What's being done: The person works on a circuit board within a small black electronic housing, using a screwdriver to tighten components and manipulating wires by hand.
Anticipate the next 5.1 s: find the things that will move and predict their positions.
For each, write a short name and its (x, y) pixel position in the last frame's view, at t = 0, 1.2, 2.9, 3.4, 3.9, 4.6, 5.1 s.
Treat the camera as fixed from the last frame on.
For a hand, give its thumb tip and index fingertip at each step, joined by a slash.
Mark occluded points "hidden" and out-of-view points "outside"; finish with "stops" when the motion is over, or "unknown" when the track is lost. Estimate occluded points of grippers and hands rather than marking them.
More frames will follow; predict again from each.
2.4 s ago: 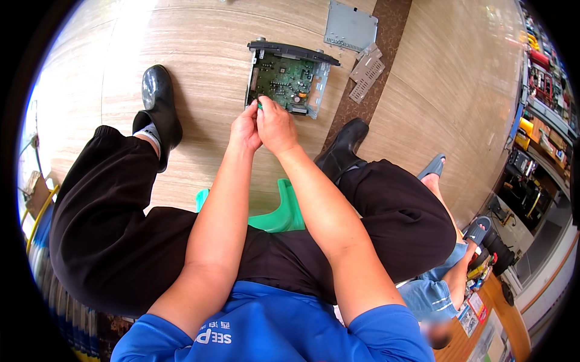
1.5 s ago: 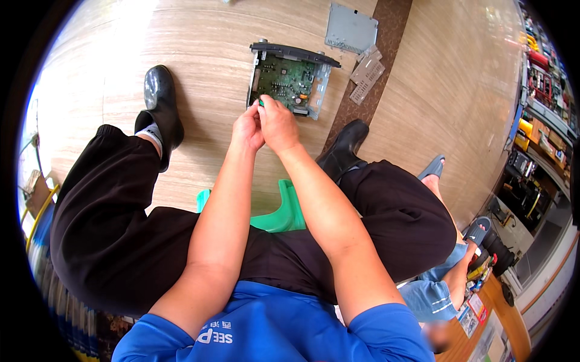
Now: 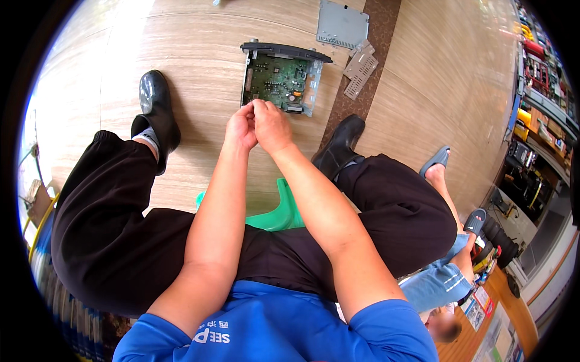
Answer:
right hand: (257, 112)/(255, 105) (256, 114)/(256, 109) (250, 88)/(248, 87) (257, 87)/(254, 88) (257, 90)/(253, 92) (252, 88)/(251, 89) (252, 87)/(251, 89)

